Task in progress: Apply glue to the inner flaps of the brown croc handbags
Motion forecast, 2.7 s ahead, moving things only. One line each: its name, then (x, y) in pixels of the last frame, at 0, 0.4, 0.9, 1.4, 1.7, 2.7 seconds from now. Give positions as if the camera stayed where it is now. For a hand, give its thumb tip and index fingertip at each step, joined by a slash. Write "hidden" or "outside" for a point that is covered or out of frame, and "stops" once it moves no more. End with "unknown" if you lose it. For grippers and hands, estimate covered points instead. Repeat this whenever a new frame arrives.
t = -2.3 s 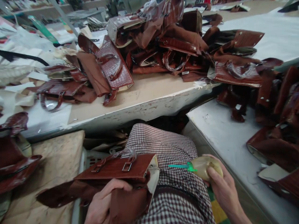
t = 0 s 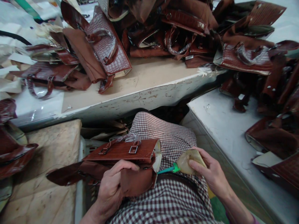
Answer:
glue squeeze bottle with green nozzle: (189, 162) (189, 158) (189, 157) (188, 158) (190, 154) (190, 148)
right hand: (190, 160)/(190, 150) (190, 157)/(191, 148) (190, 156)/(191, 147) (189, 157)/(190, 148) (191, 152)/(191, 146) (191, 148)/(194, 140)

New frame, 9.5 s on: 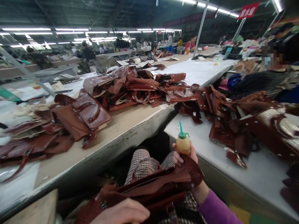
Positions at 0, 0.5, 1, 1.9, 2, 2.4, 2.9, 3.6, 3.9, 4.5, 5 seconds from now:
glue squeeze bottle with green nozzle: (183, 144) (186, 145) (170, 140) (190, 167) (185, 168) (183, 167) (180, 162) (178, 163) (179, 163) (182, 176) (184, 169)
brown croc handbag: (149, 190) (157, 186) (140, 185) (139, 184) (140, 184) (139, 185) (138, 185) (137, 185) (138, 182) (139, 182) (141, 181)
right hand: (189, 142)/(176, 146) (192, 140)/(177, 147) (175, 136)/(169, 139) (190, 166)/(189, 156) (186, 168)/(186, 156) (182, 169)/(184, 156) (179, 163)/(178, 150) (177, 168)/(175, 152) (178, 165)/(179, 153) (182, 178)/(180, 164) (184, 172)/(184, 159)

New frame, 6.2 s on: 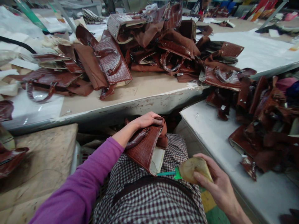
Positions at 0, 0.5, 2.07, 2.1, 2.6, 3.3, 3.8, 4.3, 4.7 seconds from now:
glue squeeze bottle with green nozzle: (193, 170) (196, 157) (193, 138) (192, 138) (185, 131) (184, 134) (185, 135) (185, 132) (185, 137)
brown croc handbag: (147, 147) (147, 148) (134, 136) (134, 136) (135, 135) (135, 134) (135, 135) (134, 136) (134, 137)
left hand: (164, 125)/(159, 126) (165, 126)/(160, 127) (137, 134)/(142, 135) (136, 134)/(142, 136) (136, 135)/(142, 136) (139, 135)/(144, 136) stops
right hand: (193, 171)/(195, 158) (196, 160)/(201, 148) (193, 139)/(196, 133) (193, 138)/(195, 131) (185, 131)/(189, 124) (184, 134)/(186, 127) (185, 137)/(187, 128) (185, 134)/(189, 126) (185, 138)/(187, 130)

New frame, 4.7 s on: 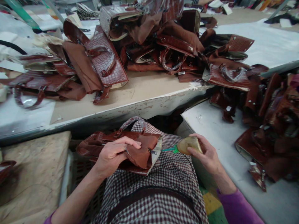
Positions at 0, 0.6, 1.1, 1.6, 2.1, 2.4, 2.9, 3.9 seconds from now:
glue squeeze bottle with green nozzle: (188, 146) (188, 142) (188, 146) (188, 153) (186, 163) (186, 162) (188, 155) (189, 157)
left hand: (134, 150)/(140, 151) (133, 151)/(139, 152) (133, 151)/(139, 154) (135, 159)/(141, 162) (135, 158)/(142, 159) (137, 158)/(142, 160) (137, 156)/(144, 158) (136, 154)/(143, 157)
right hand: (188, 147)/(191, 137) (189, 142)/(191, 136) (188, 145)/(190, 138) (187, 152)/(188, 145) (186, 161)/(185, 152) (187, 160)/(187, 151) (188, 155)/(191, 147) (190, 155)/(187, 150)

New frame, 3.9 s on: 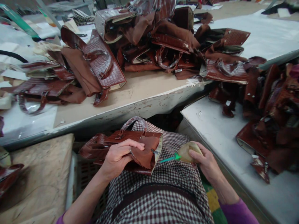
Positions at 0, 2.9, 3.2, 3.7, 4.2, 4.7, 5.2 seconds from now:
glue squeeze bottle with green nozzle: (189, 152) (193, 127) (221, 145) (203, 149) (198, 145) (196, 160) (197, 163)
brown croc handbag: hidden (129, 141) (143, 160) (144, 153) stops
left hand: (136, 152)/(143, 154) (161, 149)/(167, 150) (154, 124)/(149, 130) (160, 124)/(156, 127) stops
right hand: (190, 150)/(187, 145) (204, 124)/(192, 123) (227, 143)/(219, 136) (204, 151)/(207, 140) (197, 147)/(201, 136) (196, 163)/(196, 148) (197, 165)/(197, 151)

